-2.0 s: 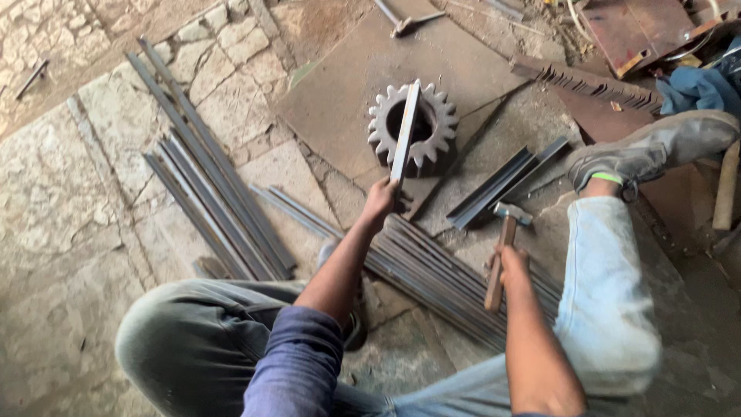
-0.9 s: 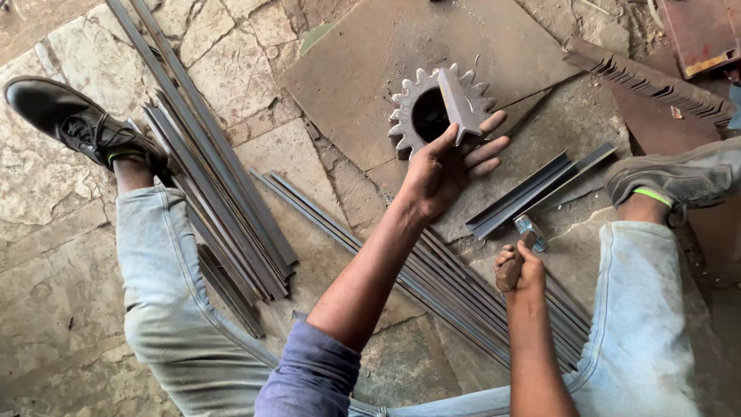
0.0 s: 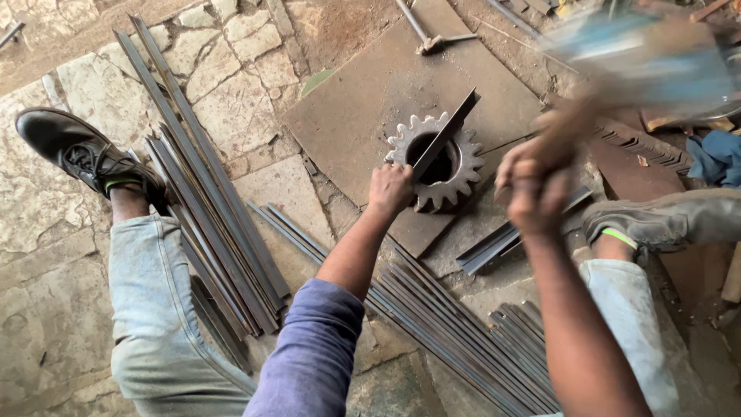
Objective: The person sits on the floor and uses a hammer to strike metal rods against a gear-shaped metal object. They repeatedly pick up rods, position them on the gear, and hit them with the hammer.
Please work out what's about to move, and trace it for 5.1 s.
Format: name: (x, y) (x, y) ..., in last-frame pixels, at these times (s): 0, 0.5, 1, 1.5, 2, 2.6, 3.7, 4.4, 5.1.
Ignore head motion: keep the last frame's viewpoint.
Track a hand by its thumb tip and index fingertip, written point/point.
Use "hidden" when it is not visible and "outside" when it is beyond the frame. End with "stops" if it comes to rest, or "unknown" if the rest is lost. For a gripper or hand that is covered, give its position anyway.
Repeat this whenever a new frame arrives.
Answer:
wooden-handled hammer: (602, 98) (672, 69) (484, 158) (476, 203) (527, 259) (522, 273) (514, 274) (515, 272) (652, 110)
short steel angle bar: (445, 134) (427, 167) (389, 176) (262, 181) (247, 190) stops
short steel angle bar: (492, 240) (492, 240) (492, 240) (492, 240) (492, 240) (519, 212) (461, 145) (448, 136) (448, 124)
left hand: (405, 181)/(404, 177) (380, 208)/(384, 204) (373, 219)/(369, 223) (279, 220)/(272, 221) (446, 234)/(438, 220) (464, 237)/(461, 239) (447, 167)/(478, 165) (436, 166)/(455, 166) (414, 172)/(409, 169)
right hand: (526, 168)/(522, 158) (566, 133)/(587, 109) (471, 200)/(487, 198) (471, 230)/(480, 236) (525, 270)/(514, 270) (530, 272)/(514, 269) (519, 265)/(506, 270) (517, 269)/(505, 275) (562, 177)/(570, 140)

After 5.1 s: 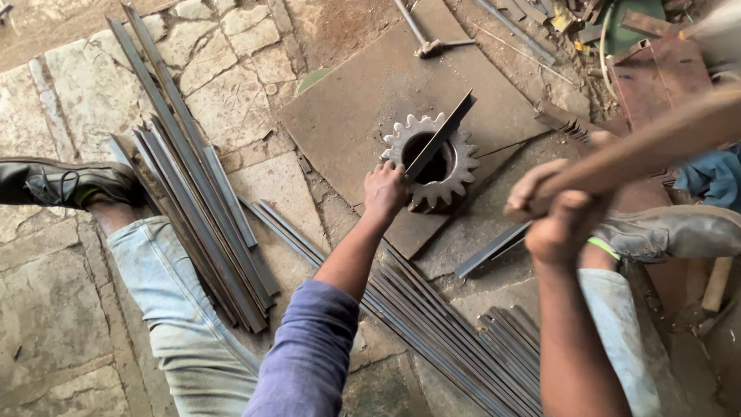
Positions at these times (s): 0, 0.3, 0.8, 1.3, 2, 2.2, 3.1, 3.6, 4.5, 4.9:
wooden-handled hammer: (648, 139) (496, 103) (478, 163) (466, 207) (459, 237) (486, 214) (498, 177) (467, 223) (560, 178) (512, 153)
short steel angle bar: (440, 136) (447, 160) (426, 161) (440, 161) (455, 139) (438, 153) (430, 166) (450, 136) (436, 143) (440, 132)
left hand: (404, 179)/(400, 176) (405, 189)/(403, 181) (390, 198)/(391, 190) (427, 197)/(438, 202) (450, 158)/(469, 168) (429, 187)/(440, 193) (416, 214)/(421, 225) (450, 161)/(474, 166) (426, 192)/(390, 200) (432, 180)/(377, 183)
right hand: (554, 202)/(564, 162) (494, 158)/(497, 155) (488, 193)/(506, 181) (467, 246)/(479, 242) (464, 251)/(450, 269) (485, 251)/(466, 266) (492, 222)/(482, 244) (466, 244)/(465, 262) (544, 249)/(509, 244) (510, 209)/(503, 221)

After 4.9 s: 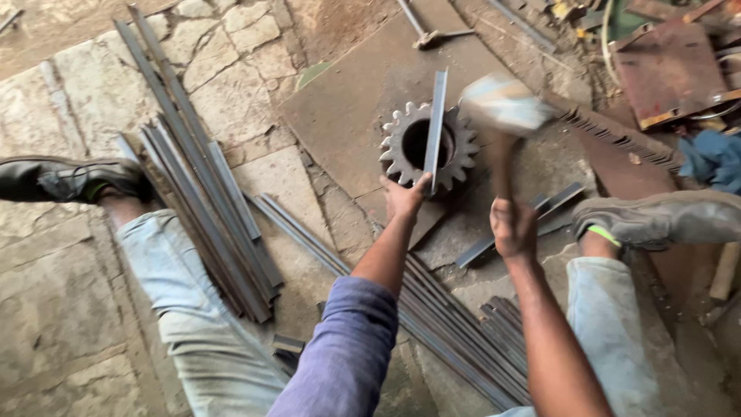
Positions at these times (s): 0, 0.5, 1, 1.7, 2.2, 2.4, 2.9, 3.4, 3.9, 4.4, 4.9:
wooden-handled hammer: (504, 145) (568, 220) (510, 287) (518, 278) (511, 279) (513, 280) (490, 257) (454, 254) (451, 257) (452, 257) (567, 173)
short steel angle bar: (437, 127) (413, 140) (296, 189) (247, 187) stops
short steel angle bar: (492, 241) (492, 241) (492, 241) (492, 241) (524, 223) (532, 227) (440, 177) (456, 135) (452, 135) (439, 151) (414, 154)
left hand: (429, 175)/(376, 179) (412, 190)/(398, 189) (304, 230)/(308, 225) (443, 235)/(434, 220) (455, 256)/(455, 242) (465, 252)/(463, 249) (411, 209)/(420, 211) (439, 147)/(466, 144) (441, 142)/(460, 154) (431, 175)/(442, 188) (394, 205)/(382, 191)
right hand: (502, 200)/(497, 213) (541, 260)/(521, 277) (502, 268)/(507, 287) (514, 270)/(507, 276) (516, 270)/(502, 274) (516, 271)/(503, 275) (466, 274)/(466, 274) (443, 279)/(439, 277) (438, 282)/(436, 279) (439, 281)/(439, 279) (513, 251)/(522, 227)

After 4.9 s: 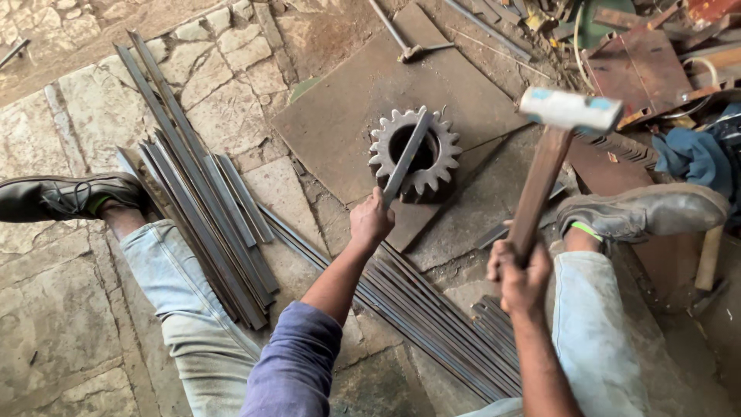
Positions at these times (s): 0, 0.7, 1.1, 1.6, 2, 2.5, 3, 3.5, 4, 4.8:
wooden-handled hammer: (546, 168) (458, 126) (512, 204) (518, 278) (526, 285) (544, 277) (526, 278) (487, 264) stops
short steel angle bar: (406, 159) (395, 168) (341, 185) (248, 188) (255, 179) stops
short steel angle bar: (509, 224) (509, 224) (509, 224) (509, 224) (509, 224) (524, 208) (507, 214) (399, 168) (413, 158) (430, 136)
left hand: (390, 209)/(377, 196) (386, 202)/(383, 223) (341, 225)/(343, 240) (300, 220)/(281, 212) (461, 240)/(451, 226) (481, 247)/(480, 243) (490, 233)/(488, 232) (397, 214)/(405, 223) (406, 192)/(421, 190) (425, 149)/(450, 142)
right hand: (500, 243)/(509, 221) (453, 186)/(467, 181) (487, 257)/(492, 260) (516, 271)/(519, 273) (530, 280)/(517, 286) (545, 288)/(525, 284) (529, 271)/(517, 275) (481, 261)/(475, 269) (480, 264)/(474, 269) (482, 268)/(473, 271)

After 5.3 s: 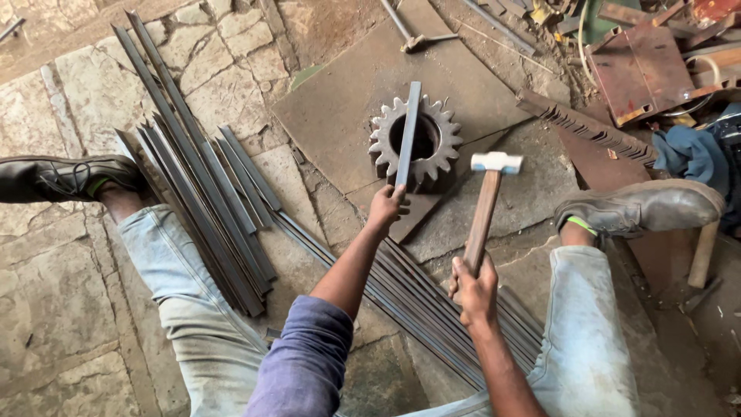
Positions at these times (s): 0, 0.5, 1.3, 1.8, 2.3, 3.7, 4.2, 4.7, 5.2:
wooden-handled hammer: (484, 208) (532, 120) (476, 253) (470, 255) stops
short steel angle bar: (408, 137) (412, 132) (292, 170) (259, 164) stops
bunch of long thin metal rods: (373, 297) (373, 297) (373, 297) (373, 297) (373, 297) (325, 275) (319, 268) (320, 279) (398, 189)
left hand: (404, 185)/(405, 194) (407, 180)/(406, 189) (313, 219)/(318, 223) (302, 223)/(288, 221) (373, 252)/(365, 240) (327, 257)/(298, 264) (324, 256)/(299, 261) (311, 263)/(309, 263) (384, 175)/(376, 158)
right hand: (456, 259)/(464, 244) (464, 193)/(477, 182) (455, 267)/(459, 272) (441, 291)/(458, 283) (493, 284)/(496, 279) (366, 312)/(379, 286) (365, 325)/(374, 295) (364, 332)/(376, 315) (399, 272)/(408, 290)

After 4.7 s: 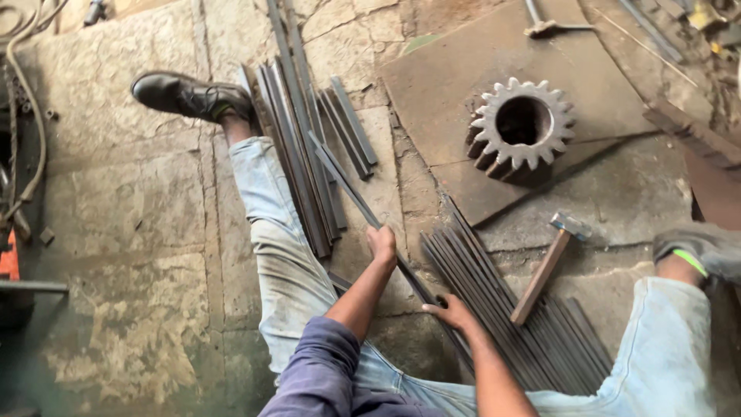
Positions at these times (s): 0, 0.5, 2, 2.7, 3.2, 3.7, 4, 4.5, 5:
wooden-handled hammer: (545, 266) (545, 266) (556, 242) (542, 256) (539, 266) (553, 249) (569, 237) (573, 248) (627, 197)
bunch of long thin metal rods: (390, 243) (494, 173) (618, 161) (622, 135) stops
long thin metal rod: hidden hidden (682, 159) (709, 145) outside outside (605, 103) (570, 106) (577, 91)
left hand: (385, 225)/(382, 225) (492, 154)/(486, 136) (614, 220)/(609, 223) (638, 228)/(659, 235) outside outside (507, 170)/(504, 183) (453, 200)/(452, 208) (478, 182)/(477, 192)
right hand: (419, 304)/(433, 292) (473, 257)/(476, 277) (578, 225)/(590, 225) (567, 250)/(580, 250) (539, 261)/(563, 264) (539, 262)/(547, 265) (566, 244)/(546, 245) (575, 250)/(548, 259) (599, 247)/(582, 248)

